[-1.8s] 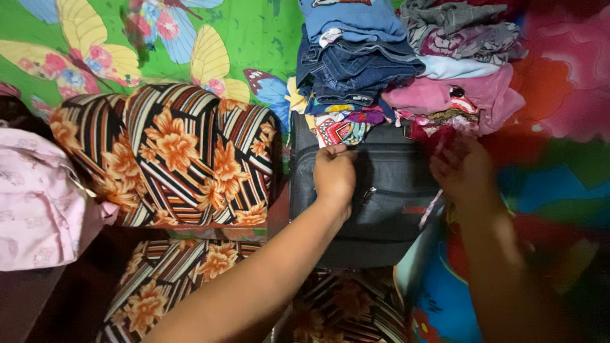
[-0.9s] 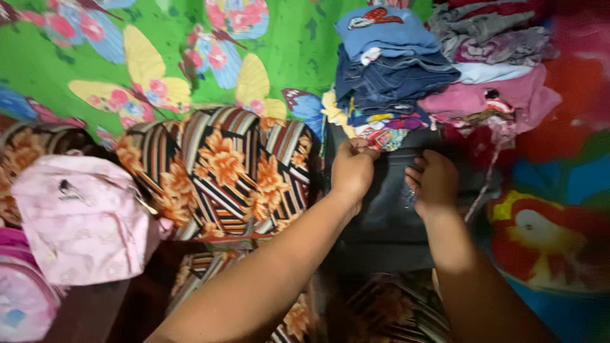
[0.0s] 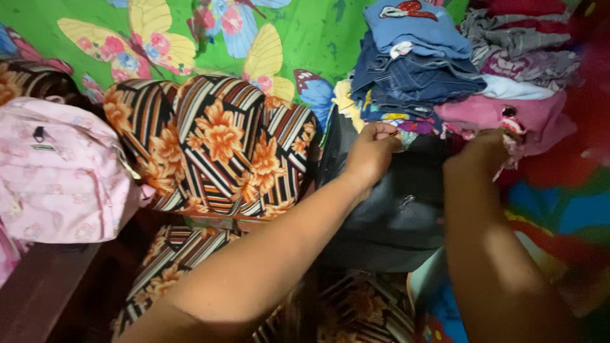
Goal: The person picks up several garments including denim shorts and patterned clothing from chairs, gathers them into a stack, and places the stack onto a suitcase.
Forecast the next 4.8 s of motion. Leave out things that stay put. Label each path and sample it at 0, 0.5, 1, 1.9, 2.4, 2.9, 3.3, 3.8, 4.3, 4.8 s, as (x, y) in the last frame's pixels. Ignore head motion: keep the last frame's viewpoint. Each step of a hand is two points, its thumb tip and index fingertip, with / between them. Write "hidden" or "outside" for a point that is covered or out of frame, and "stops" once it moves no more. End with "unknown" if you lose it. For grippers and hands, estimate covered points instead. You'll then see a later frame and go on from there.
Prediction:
folded light blue shirt with red bow print: (416, 29) (416, 29) (416, 29) (416, 29) (416, 29) (416, 29) (416, 29) (411, 22) (413, 21) (427, 12)
left hand: (396, 142)/(393, 133) (461, 146)/(458, 147) (468, 133)/(471, 141) (446, 145)/(445, 137) (386, 144)/(383, 146) (430, 145)/(419, 143) (432, 101)/(402, 87) (406, 21)/(374, 19) (418, 59)/(381, 16) (418, 46)/(383, 15)
right hand: (491, 129)/(481, 129) (519, 132)/(504, 136) (508, 127)/(497, 125) (502, 114)/(480, 122) (528, 132)/(516, 137) (565, 147)/(581, 155) (523, 128)/(534, 121) (469, 28)/(475, 28) (449, 33)/(459, 43) (474, 7)/(477, 15)

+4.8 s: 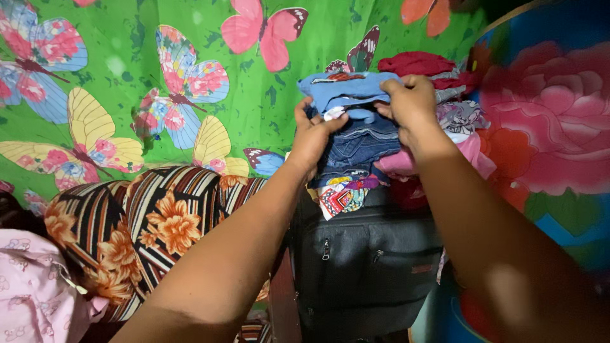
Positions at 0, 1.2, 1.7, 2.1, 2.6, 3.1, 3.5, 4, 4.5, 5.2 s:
folded red garment: (416, 65) (416, 65) (406, 70) (430, 40) (426, 54) (426, 64) stops
rolled blue floral mat: (543, 200) (543, 200) (543, 200) (543, 200) (543, 200) (543, 200) (543, 200) (547, 213) (536, 220) (603, 241)
left hand: (343, 122)/(311, 99) (322, 114)/(312, 96) (355, 101)/(340, 85) (374, 116)/(345, 87) (377, 121)/(348, 90) (386, 136)/(354, 91) (439, 208)/(445, 170) (501, 225)/(493, 192) (502, 234)/(477, 210) (601, 264)/(561, 187)
right hand: (382, 85)/(387, 89) (383, 100)/(401, 92) (389, 85)/(404, 61) (428, 47)/(444, 44) (451, 47)/(445, 38) (451, 88)/(457, 70) (533, 201)/(606, 186) (594, 173)/(589, 162) (531, 189)/(607, 191) outside

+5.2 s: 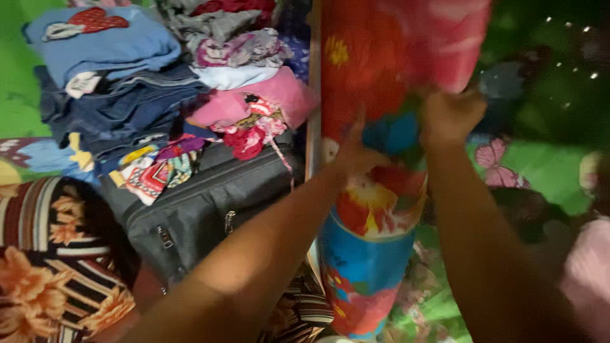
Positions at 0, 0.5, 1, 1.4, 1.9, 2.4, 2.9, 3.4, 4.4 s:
rolled blue floral mat: (386, 143) (360, 142) (341, 144) (320, 151) stops
left hand: (390, 161)/(360, 103) (381, 169)/(356, 112) (337, 171)/(318, 125) (283, 176)/(266, 153) (118, 173)/(79, 171) (89, 134)/(102, 128) (108, 165)/(112, 182) (124, 158)/(138, 170) (106, 166)/(109, 184)
right hand: (414, 83)/(431, 83) (403, 83)/(417, 73) (333, 106)/(387, 88) (295, 119)/(326, 101) (242, 141)/(250, 132) (223, 140)/(225, 140) (257, 123)/(256, 123) (247, 109)/(245, 109) (260, 88)/(238, 89)

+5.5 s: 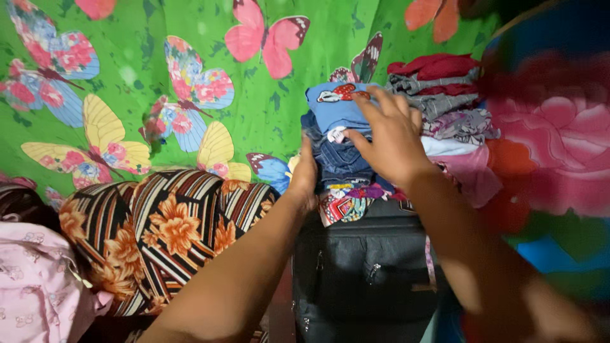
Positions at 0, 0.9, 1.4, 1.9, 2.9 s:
left hand: (304, 136)/(330, 145) (322, 133)/(329, 143) (321, 138)/(306, 152) (320, 137)/(338, 151) (134, 256)/(129, 270)
right hand: (353, 128)/(361, 94) (373, 116)/(352, 100) (316, 125)/(321, 101) (323, 126)/(326, 100) (155, 244)/(164, 211)

